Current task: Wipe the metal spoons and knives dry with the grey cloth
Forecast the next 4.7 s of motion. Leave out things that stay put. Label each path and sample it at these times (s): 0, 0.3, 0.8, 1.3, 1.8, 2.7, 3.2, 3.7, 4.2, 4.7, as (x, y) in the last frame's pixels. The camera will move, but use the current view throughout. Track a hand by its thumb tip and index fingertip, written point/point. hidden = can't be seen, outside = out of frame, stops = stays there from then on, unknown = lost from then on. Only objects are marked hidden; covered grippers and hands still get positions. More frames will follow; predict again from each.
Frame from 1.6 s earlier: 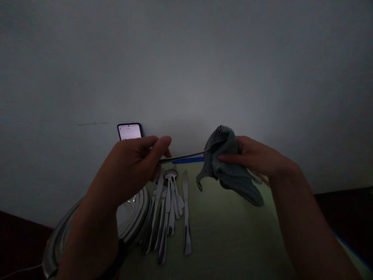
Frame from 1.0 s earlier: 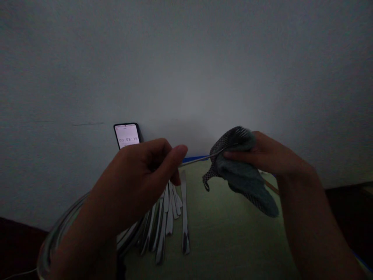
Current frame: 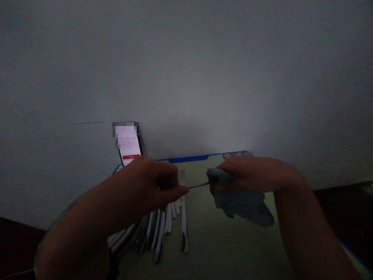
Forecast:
large metal spoon: (201, 185) (200, 179) (191, 158) (195, 176) (191, 171) (208, 158) (212, 149) (204, 162) (198, 165) (205, 152)
grey cloth: (239, 196) (236, 189) (232, 170) (229, 190) (222, 186) (232, 130) (213, 141) (227, 133) (217, 146) (205, 154)
left hand: (189, 190)/(171, 201) (186, 185)/(168, 197) (174, 161)/(169, 168) (183, 171)/(172, 180) (191, 171)/(186, 183) (192, 180)/(183, 198) (202, 175)/(197, 191) (190, 194)/(197, 193) (189, 189)/(185, 197) (188, 180)/(178, 184)
right hand: (219, 192)/(219, 196) (216, 184)/(212, 180) (217, 160)/(215, 164) (211, 187)/(213, 188) (198, 184)/(204, 186) (236, 115)/(230, 116) (223, 127)/(213, 132) (241, 119)/(234, 118) (217, 132)/(216, 134) (207, 133)/(202, 143)

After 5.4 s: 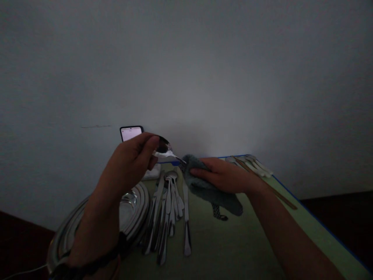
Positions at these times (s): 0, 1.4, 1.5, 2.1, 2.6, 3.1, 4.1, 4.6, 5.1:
large metal spoon: (180, 159) (194, 184) (194, 183) (198, 168) (194, 177) (186, 169) (205, 164) (202, 175) (197, 173)
grey cloth: (210, 187) (227, 196) (228, 195) (240, 183) (231, 194) (252, 183) (242, 188) (239, 198) (233, 196)
left hand: (160, 141)/(165, 149) (204, 171)/(193, 188) (201, 170)/(192, 187) (187, 180)/(183, 161) (185, 181)/(188, 177) (168, 179)/(167, 169) (187, 168)/(185, 151) (206, 188)/(207, 167) (203, 188)/(204, 164)
right hand: (191, 173)/(192, 181) (202, 188)/(203, 190) (203, 186)/(206, 189) (216, 173)/(221, 180) (203, 185)/(206, 190) (226, 170)/(228, 178) (217, 173)/(220, 181) (208, 183)/(207, 190) (203, 183)/(208, 191)

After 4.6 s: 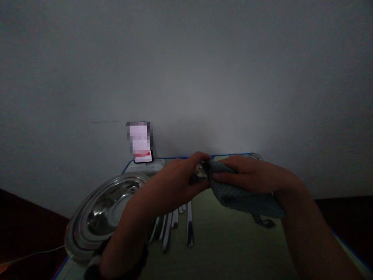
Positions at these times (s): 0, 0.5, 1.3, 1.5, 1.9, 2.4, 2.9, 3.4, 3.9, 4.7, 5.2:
large metal spoon: (206, 171) (201, 169) (196, 156) (190, 143) (177, 136) (170, 134) (183, 156) (189, 166) (182, 171) (186, 162) (188, 163)
grey cloth: (242, 194) (236, 192) (245, 181) (238, 179) (221, 179) (221, 179) (216, 165) (213, 155) (198, 154) (212, 157) (214, 156)
left hand: (210, 184)/(211, 163) (207, 183)/(209, 160) (182, 160)/(178, 137) (178, 144)/(176, 133) (189, 138)/(192, 143) (170, 130)/(176, 135) (191, 152)/(191, 164) (197, 164)/(193, 181) (191, 166)/(191, 181) (183, 166)/(176, 181) (186, 166)/(180, 182)
right hand: (212, 179)/(211, 185) (207, 178)/(211, 186) (225, 169)/(222, 175) (218, 163)/(216, 172) (205, 160)/(203, 169) (206, 160)/(204, 169) unknown

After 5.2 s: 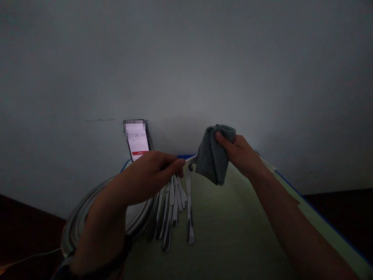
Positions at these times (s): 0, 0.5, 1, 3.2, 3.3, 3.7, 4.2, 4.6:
large metal spoon: (188, 161) (187, 158) (188, 158) (185, 145) (185, 146) (189, 151) (184, 148) (188, 154)
grey cloth: (214, 152) (214, 150) (215, 144) hidden (222, 149) (221, 150) stops
left hand: (186, 164)/(180, 180) (187, 162)/(182, 179) (188, 163)/(184, 178) (173, 151)/(172, 161) (174, 152)/(172, 162) (178, 159)/(178, 169) (176, 154)/(175, 165) (178, 162)/(176, 173)
right hand: (216, 134)/(210, 143) (211, 135)/(207, 136) (223, 127)/(213, 131) unknown

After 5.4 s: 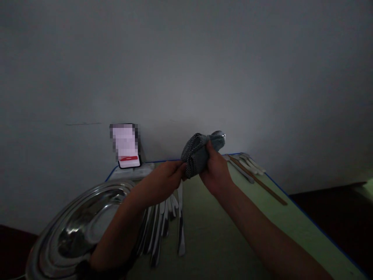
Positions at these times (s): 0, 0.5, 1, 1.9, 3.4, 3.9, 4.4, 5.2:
large metal spoon: (195, 159) (195, 150) (196, 163) (198, 161) (191, 174) (192, 193) (195, 188) (201, 161)
grey cloth: (199, 152) (229, 135) (217, 146) (200, 156) (227, 183) (227, 204) (232, 194) (213, 147)
left hand: (190, 166)/(185, 182) (167, 175)/(175, 180) (187, 177)/(183, 192) (194, 184)/(186, 196) (170, 180)/(149, 201) (191, 189)/(174, 209) (174, 187)/(163, 203) (202, 167)/(195, 182)
right hand: (208, 139)/(201, 141) (233, 123)/(227, 126) (216, 136)/(219, 140) (209, 142)/(202, 145) (217, 178)/(210, 177) (212, 197)/(204, 205) (217, 195)/(213, 196) (220, 134)/(211, 142)

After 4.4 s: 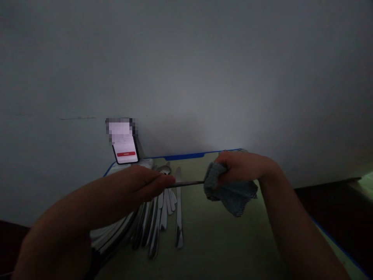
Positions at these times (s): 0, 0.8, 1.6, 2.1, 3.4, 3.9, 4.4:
large metal spoon: (192, 183) (199, 156) (200, 156) (185, 151) (187, 149) (186, 152) (191, 164)
grey cloth: (230, 189) (211, 142) (219, 139) (217, 143) (223, 152) (225, 156) (221, 169)
left hand: (171, 182)/(160, 198) (200, 162)/(193, 177) (193, 166)/(175, 188) (170, 166)/(155, 185) (176, 159)/(181, 148) (174, 160)/(174, 151) (180, 170)/(179, 168)
right hand: (215, 190)/(210, 191) (219, 129)/(209, 137) (227, 124)/(222, 129) (212, 131)/(212, 130) (212, 131)/(212, 138) (212, 148)/(210, 146) (208, 167)/(201, 163)

